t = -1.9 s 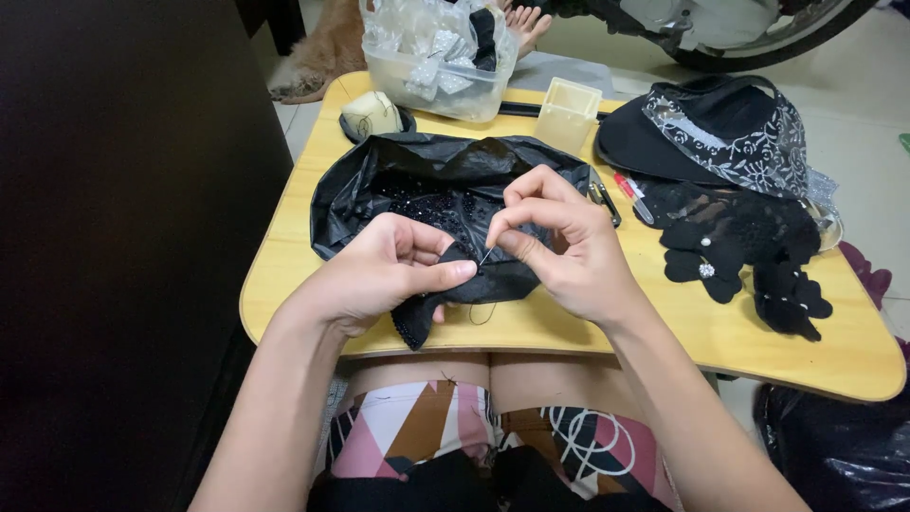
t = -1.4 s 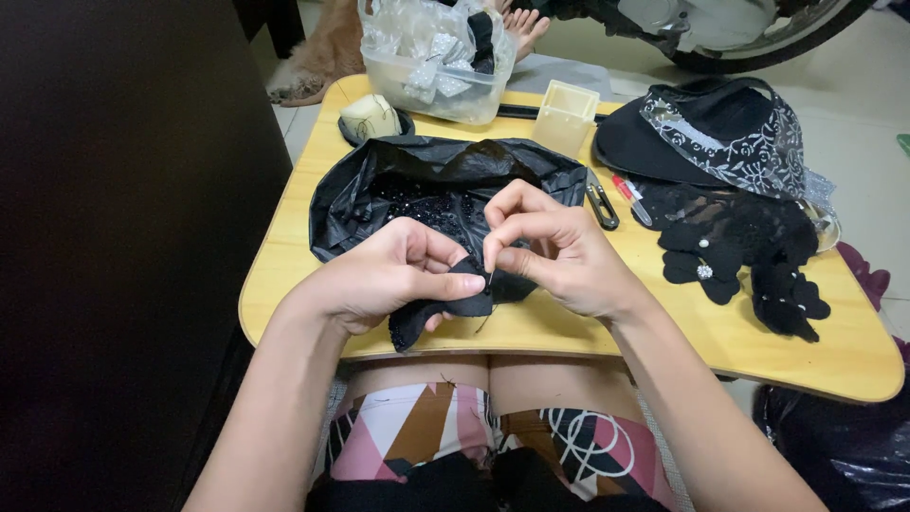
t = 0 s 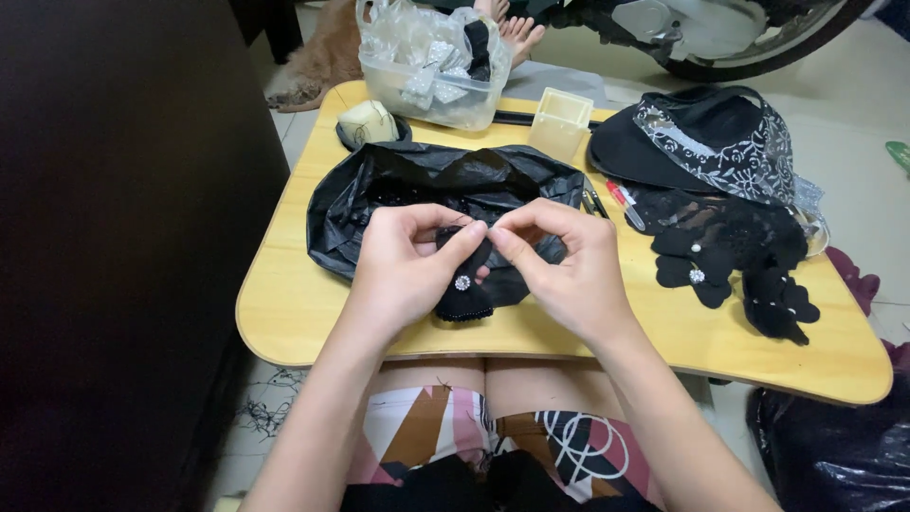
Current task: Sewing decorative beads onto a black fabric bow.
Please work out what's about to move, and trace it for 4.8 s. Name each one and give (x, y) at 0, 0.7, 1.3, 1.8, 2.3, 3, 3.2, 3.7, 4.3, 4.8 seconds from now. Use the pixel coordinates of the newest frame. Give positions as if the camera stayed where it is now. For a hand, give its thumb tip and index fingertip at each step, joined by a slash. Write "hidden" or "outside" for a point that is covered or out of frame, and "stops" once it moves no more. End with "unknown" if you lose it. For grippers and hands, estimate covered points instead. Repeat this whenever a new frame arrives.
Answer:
black fabric bow with rhinestone: (462, 283) (378, 252) (445, 267) (459, 274) (482, 270) (470, 265) (481, 262) (453, 278) (336, 277) (294, 281)
threaded sewing needle: (488, 229) (628, 205) (471, 221) (481, 224) (489, 212) (483, 214) (490, 209) (497, 222) (538, 235) (584, 193)
left hand: (483, 230)/(479, 229) (383, 200)/(386, 204) (454, 223)/(458, 212) (464, 233)/(470, 220) (462, 221)/(470, 213) (445, 211)/(455, 211) (435, 190)/(463, 209) (450, 221)/(455, 225) (331, 224)/(338, 227) (300, 237)/(294, 238)
right hand: (495, 231)/(493, 240) (647, 210)/(642, 214) (480, 232)/(472, 230) (491, 230)/(486, 233) (507, 218)/(498, 213) (499, 222)/(492, 218) (502, 215)/(497, 211) (508, 231)/(501, 234) (552, 240)/(546, 247) (588, 208)/(585, 211)

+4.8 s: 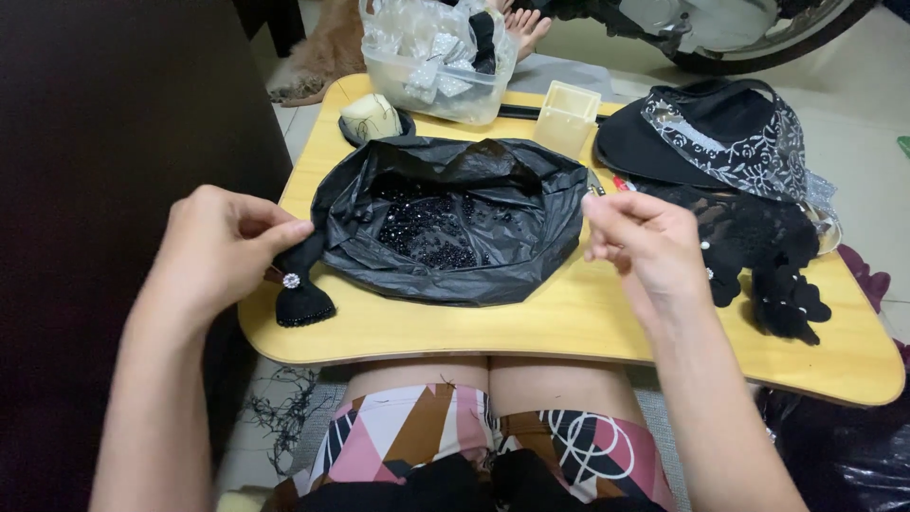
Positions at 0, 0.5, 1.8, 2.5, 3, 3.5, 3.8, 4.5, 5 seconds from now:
threaded sewing needle: (589, 191) (541, 192) (509, 213) (515, 210) (520, 208) (476, 223) stops
left hand: (300, 235)/(294, 235) (375, 214)/(394, 201) (468, 235)/(457, 238) (489, 261)/(483, 257) (483, 250)/(499, 238) (468, 212)/(478, 207) (454, 210)/(466, 207) stops
right hand: (592, 206)/(589, 209) (548, 202)/(546, 219) (507, 222)/(503, 237) (515, 220)/(510, 233) (522, 217)/(515, 228) (485, 232)/(476, 229) (475, 240)/(464, 230) stops

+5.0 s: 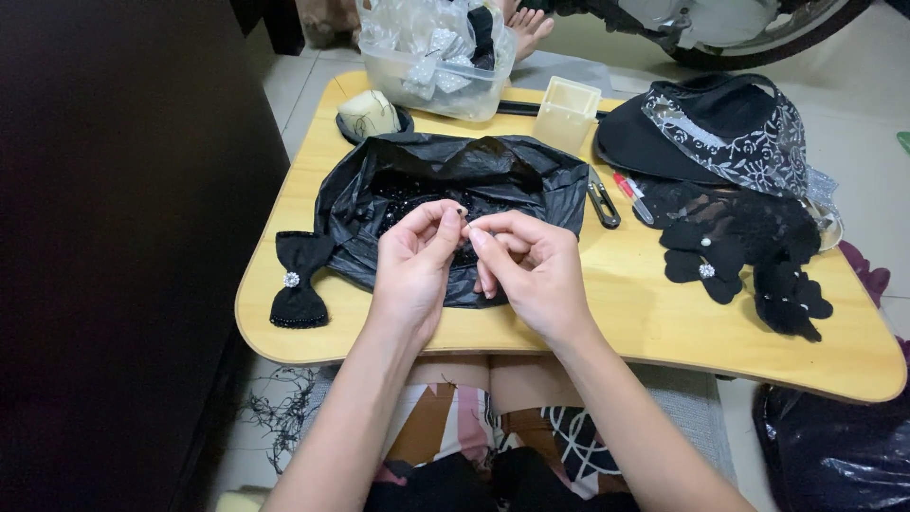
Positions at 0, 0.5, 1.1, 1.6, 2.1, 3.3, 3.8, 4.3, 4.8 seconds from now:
threaded sewing needle: (466, 222) (469, 229) (467, 230) (487, 204) (491, 215) (495, 213) (500, 212) (488, 187) (469, 209)
left hand: (455, 210)/(464, 204) (452, 210)/(449, 184) (452, 209)/(442, 184) (454, 198)/(447, 177) (434, 239)/(423, 242) (473, 247)/(462, 242) (462, 230)/(459, 212) (458, 192)/(465, 196) (454, 191)/(465, 196)
right hand: (475, 235)/(463, 228) (476, 236)/(466, 236) (475, 239)/(465, 241) (495, 217)/(491, 205) (497, 230)/(490, 235) (503, 229)/(495, 232) (508, 227)/(501, 231) (495, 203)/(488, 206) (475, 221)/(467, 229)

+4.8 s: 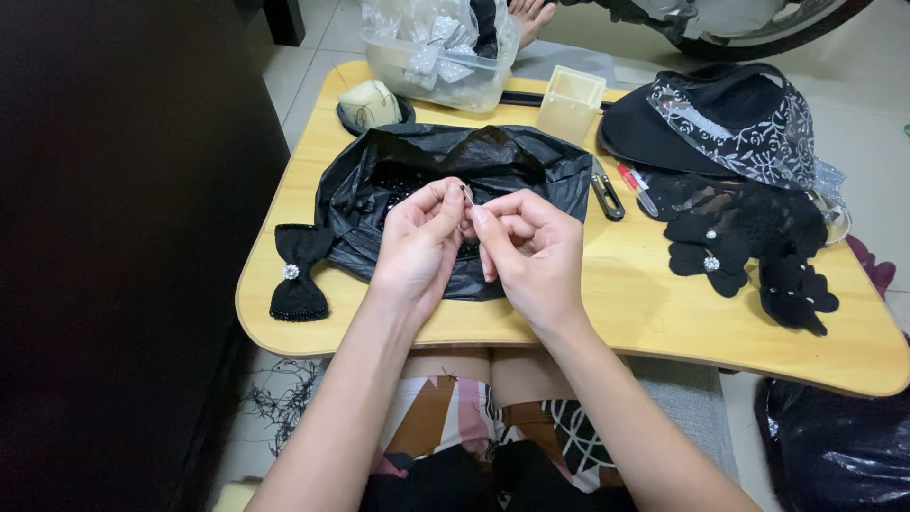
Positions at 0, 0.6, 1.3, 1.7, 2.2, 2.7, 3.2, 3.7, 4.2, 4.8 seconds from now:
black fabric bow with rhinestone: (296, 272) (296, 272) (296, 272) (296, 272) (296, 272) (296, 272) (296, 272) (296, 272) (362, 263) (445, 304)
threaded sewing needle: (471, 201) (471, 199) (474, 199) (471, 204) (472, 203) (472, 205) (476, 199) (495, 190) (688, 119) (593, 165)
left hand: (455, 182)/(467, 187) (458, 183)/(466, 185) (461, 186)/(461, 172) (453, 184)/(456, 171) (452, 182)/(460, 173) (451, 179)/(462, 173) (470, 184)/(487, 186) (494, 219)/(494, 224) (386, 184)/(387, 218) (498, 220)/(492, 237)
right hand: (477, 212)/(469, 221) (476, 211)/(468, 222) (479, 207)/(471, 216) (475, 212)/(468, 223) (476, 213)/(469, 223) (477, 214)/(469, 224) (479, 208)/(470, 213) (511, 189)/(497, 186) (696, 119)/(661, 134) (506, 185)/(480, 214)

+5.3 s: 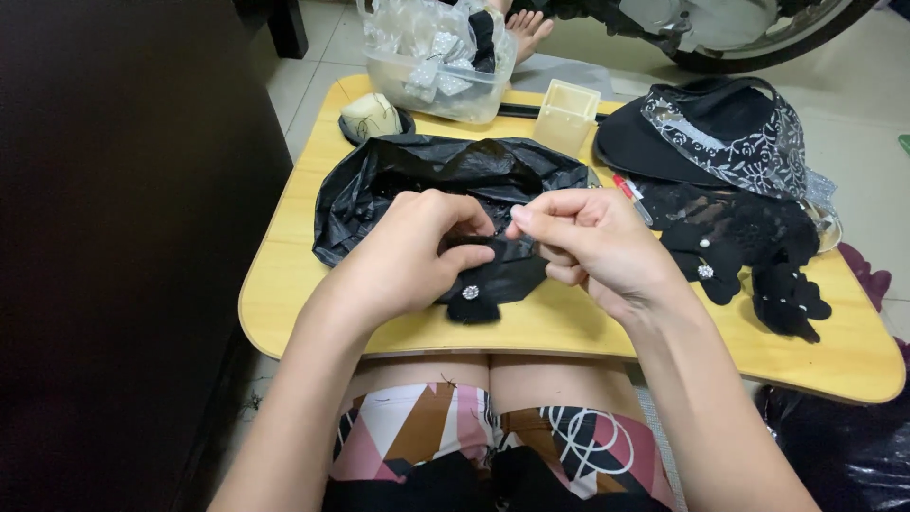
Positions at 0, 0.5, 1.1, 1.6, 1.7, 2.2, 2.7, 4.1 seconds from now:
black fabric bow with rhinestone: (471, 292) (482, 277) (488, 278) (459, 274) (407, 261) (248, 238) (401, 264) (435, 224)
threaded sewing needle: (509, 212) (503, 218) (504, 213) (496, 207) (506, 194) (528, 187) (423, 205) (471, 176)
left hand: (481, 250)/(482, 244) (479, 239)/(488, 230) (482, 226)/(496, 228) (450, 221)/(460, 223) (397, 208)/(406, 210) (222, 187)/(233, 190) (405, 210)/(413, 217) (414, 178)/(419, 167)
right hand: (517, 219)/(512, 234) (519, 226)/(513, 214) (520, 215)/(511, 205) (506, 203)/(503, 200) (516, 189)/(509, 194) (544, 186)/(539, 196) (436, 216)/(415, 203) (482, 196)/(466, 205)

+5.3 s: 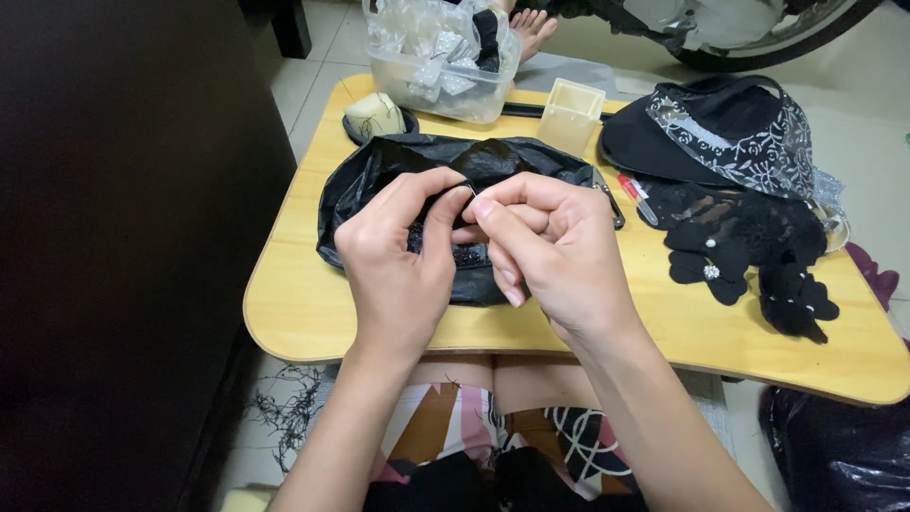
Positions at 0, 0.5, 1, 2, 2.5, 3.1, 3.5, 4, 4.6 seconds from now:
black fabric bow with rhinestone: (421, 232) (463, 224) (446, 244) (421, 273) (428, 274) (414, 306) (425, 308) (452, 287) (447, 257)
threaded sewing needle: (473, 191) (476, 190) (476, 189) (693, 131) (660, 148) (661, 147) (664, 150) (660, 149) (645, 153)
left hand: (456, 196)/(460, 183) (460, 200)/(463, 186) (466, 212)/(474, 195) (428, 220)/(435, 225) (445, 253)/(456, 224) (450, 274)/(455, 270) (431, 264)/(438, 274) (450, 228)/(459, 235) (455, 210)/(460, 215)
right hand: (483, 210)/(474, 221) (488, 205)/(472, 215) (498, 196)/(502, 199) (724, 122)/(696, 138) (676, 144)/(657, 162) (674, 144)/(660, 160) (679, 146)/(657, 159) (669, 146)/(654, 161) (654, 148)/(637, 165)

